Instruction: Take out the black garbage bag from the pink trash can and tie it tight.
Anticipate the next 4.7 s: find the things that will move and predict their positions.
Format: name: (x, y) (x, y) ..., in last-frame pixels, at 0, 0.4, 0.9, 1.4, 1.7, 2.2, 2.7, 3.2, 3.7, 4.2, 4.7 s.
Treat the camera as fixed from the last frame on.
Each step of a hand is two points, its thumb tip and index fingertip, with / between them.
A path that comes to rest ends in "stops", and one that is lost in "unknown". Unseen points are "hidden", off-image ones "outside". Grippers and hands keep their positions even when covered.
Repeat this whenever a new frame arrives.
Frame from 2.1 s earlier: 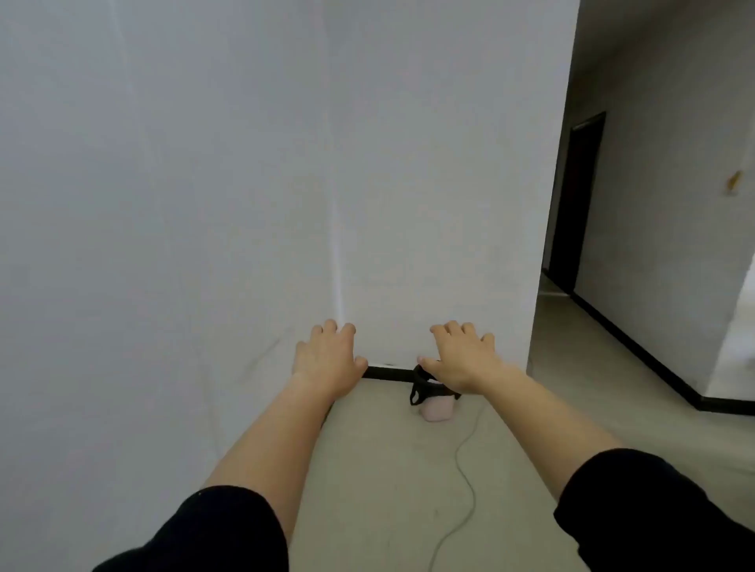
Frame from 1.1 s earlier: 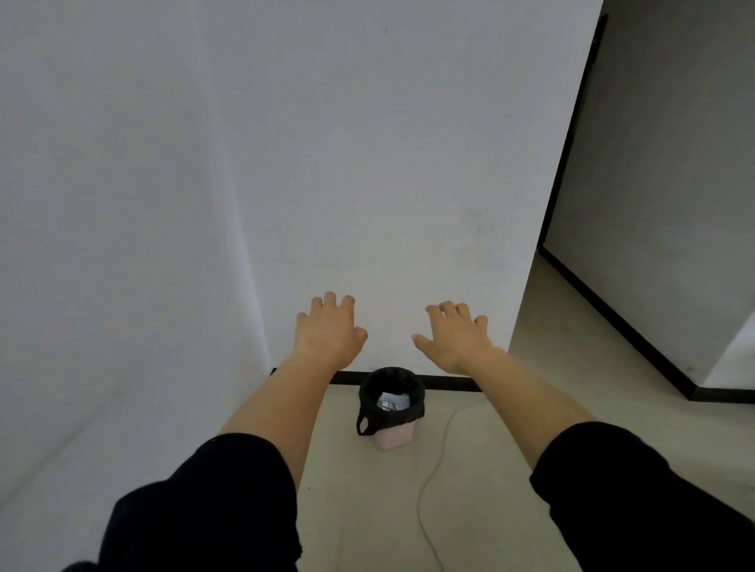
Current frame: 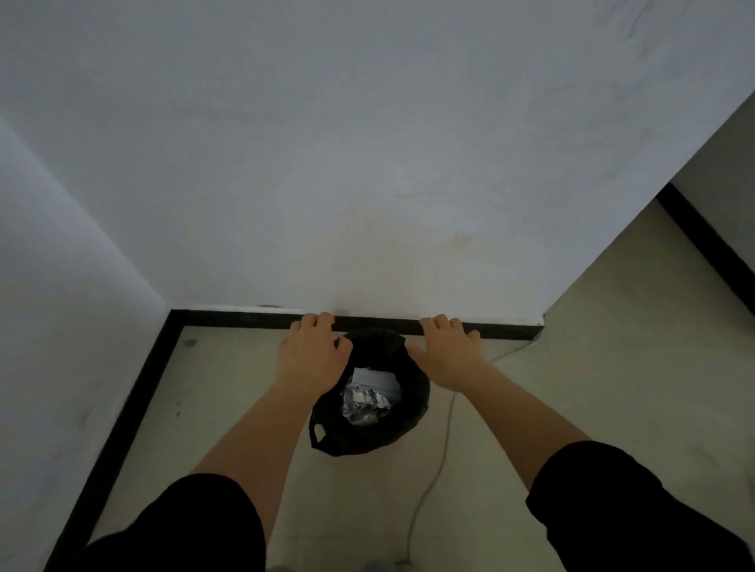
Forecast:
black garbage bag: (370, 395) (370, 395) (373, 395) (367, 392) (370, 393) (370, 389) (368, 387) (367, 385) (370, 384) (364, 388) (352, 382)
left hand: (343, 333)/(330, 316) (325, 352)/(318, 347) (330, 352)/(324, 360) (327, 344)/(320, 334) (331, 351)/(330, 337) (354, 383)/(349, 372) (372, 429)/(366, 433) (337, 369)/(321, 370) (328, 361)/(319, 373) (335, 367)/(329, 371) (325, 352)/(318, 369)
right hand: (407, 338)/(422, 322) (398, 350)/(409, 339) (395, 336)/(404, 341) (397, 337)/(401, 330) (393, 340)/(390, 343) (381, 367)/(398, 357) (395, 385)/(402, 390) (388, 365)/(413, 355) (410, 358)/(412, 354) (386, 367)/(389, 354) (390, 331)/(391, 335)

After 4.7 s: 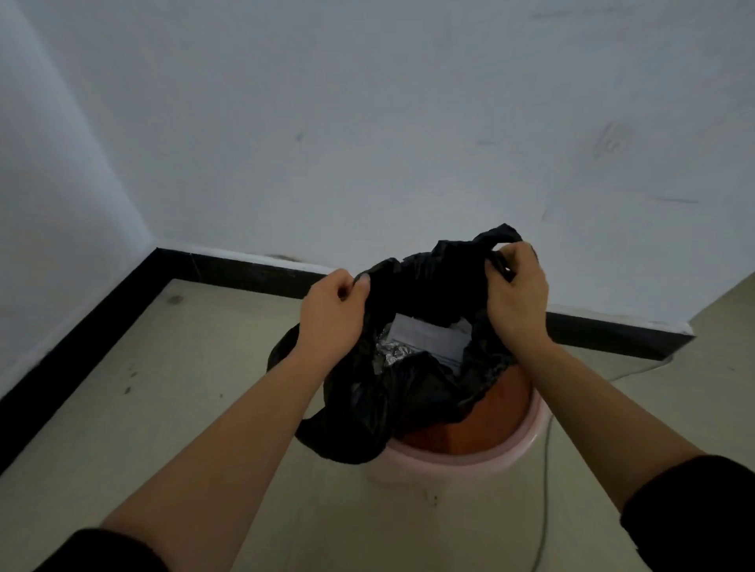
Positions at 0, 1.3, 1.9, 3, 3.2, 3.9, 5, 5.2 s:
black garbage bag: (407, 346) (164, 387) (184, 430) (171, 447) (186, 438) (152, 406) (118, 409) (113, 403)
left hand: (366, 274)/(349, 302) (98, 315)/(91, 336) (92, 385)/(106, 402) (86, 442)/(80, 434) (63, 455)/(65, 445) (18, 378)/(31, 378) outside outside
right hand: (489, 258)/(493, 263) (229, 297)/(230, 310) (219, 370)/(225, 371) (195, 339)/(196, 316) (223, 389)/(269, 342) (203, 347)/(253, 339) (208, 313)/(213, 309) (199, 237)/(195, 225)

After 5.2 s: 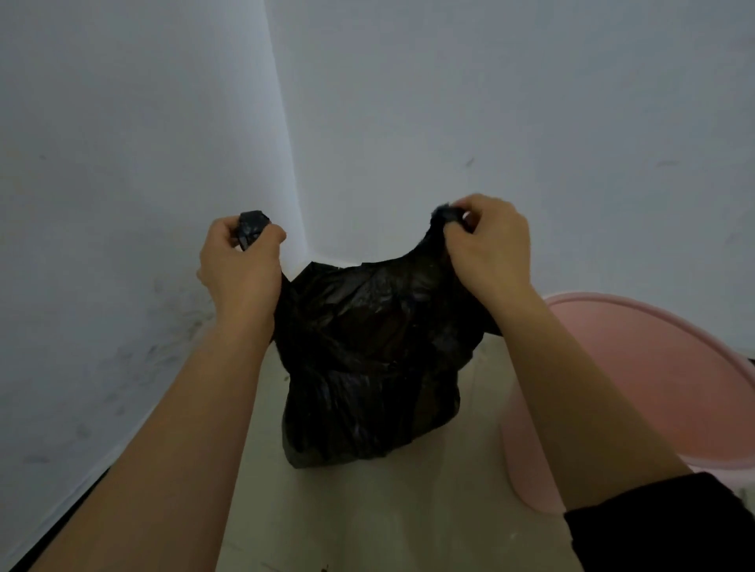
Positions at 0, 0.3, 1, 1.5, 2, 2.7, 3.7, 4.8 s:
black garbage bag: (372, 351) (371, 350) (367, 381) (366, 380) (369, 384) (370, 381) (358, 390) (362, 397)
left hand: (277, 225)/(262, 218) (236, 189)/(246, 205) (389, 272)/(343, 232) (360, 255)/(367, 265) (377, 270)/(387, 276) (368, 274)/(378, 294) (346, 313)/(358, 290) (351, 304)/(355, 292)
right hand: (453, 221)/(445, 213) (477, 186)/(481, 195) (393, 221)/(398, 212) (408, 218)/(399, 227) (388, 254)/(406, 273) (413, 220)/(405, 257) (366, 324)/(375, 313) (364, 277)/(360, 280)

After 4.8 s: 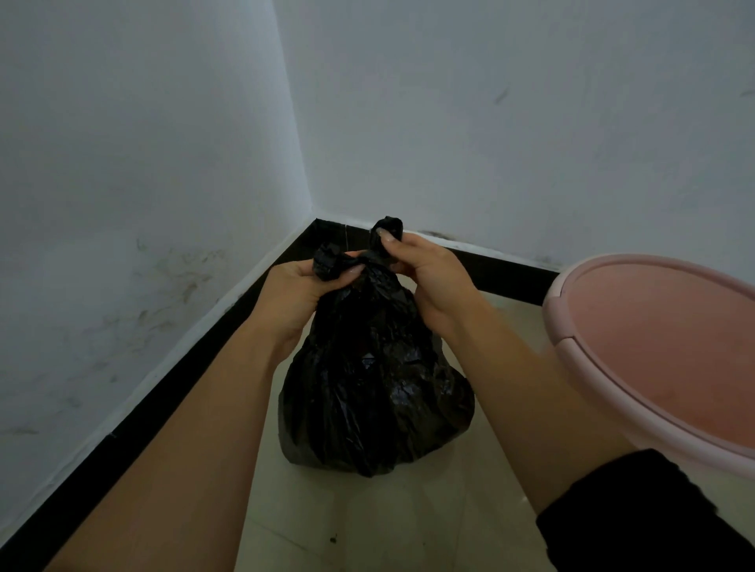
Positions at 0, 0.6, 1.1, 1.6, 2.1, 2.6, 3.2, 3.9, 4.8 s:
black garbage bag: (374, 375) (378, 372) (375, 376) (374, 375) (371, 383) (373, 380) (376, 377) (376, 386) (397, 386)
left hand: (361, 268)/(366, 253) (299, 296)/(307, 301) (251, 317)/(288, 334) (307, 313)/(318, 321) (288, 340)/(298, 352) (295, 321)/(308, 343) (351, 320)/(352, 312) (376, 328)/(371, 323) (390, 339)/(381, 342)
right hand: (377, 235)/(371, 239) (441, 268)/(440, 270) (467, 284)/(457, 285) (391, 296)/(389, 302) (414, 308)/(421, 326) (427, 291)/(423, 308) (367, 291)/(373, 294) (338, 280)/(355, 297) (376, 254)/(396, 275)

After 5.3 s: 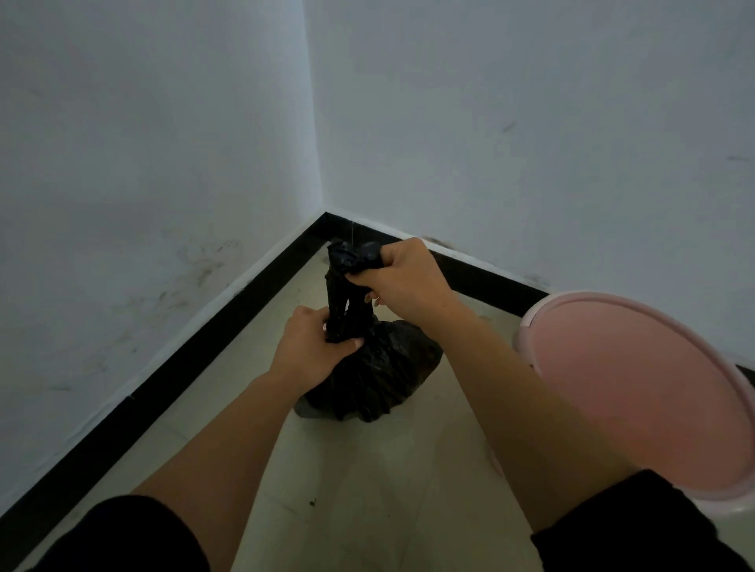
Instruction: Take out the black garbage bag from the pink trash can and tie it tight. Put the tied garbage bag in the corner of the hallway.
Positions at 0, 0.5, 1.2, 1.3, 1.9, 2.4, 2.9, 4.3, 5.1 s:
left hand: (362, 341)/(352, 335) outside unknown

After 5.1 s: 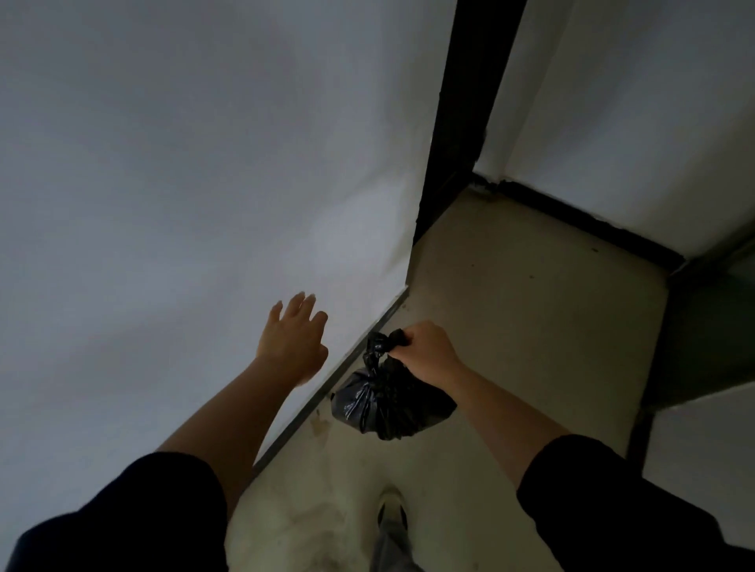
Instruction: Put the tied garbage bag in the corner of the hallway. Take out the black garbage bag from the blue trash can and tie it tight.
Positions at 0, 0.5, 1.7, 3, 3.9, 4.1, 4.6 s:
black garbage bag: (390, 399) (400, 315) (380, 313) (395, 366) hidden hidden hidden
left hand: (327, 339)/(326, 306) (369, 288)/(370, 268) (356, 288)/(363, 270) (230, 485)/(200, 454) unknown
right hand: (391, 350)/(402, 358) (410, 304)/(424, 308) (396, 311)/(395, 311) (280, 437)/(284, 415) unknown

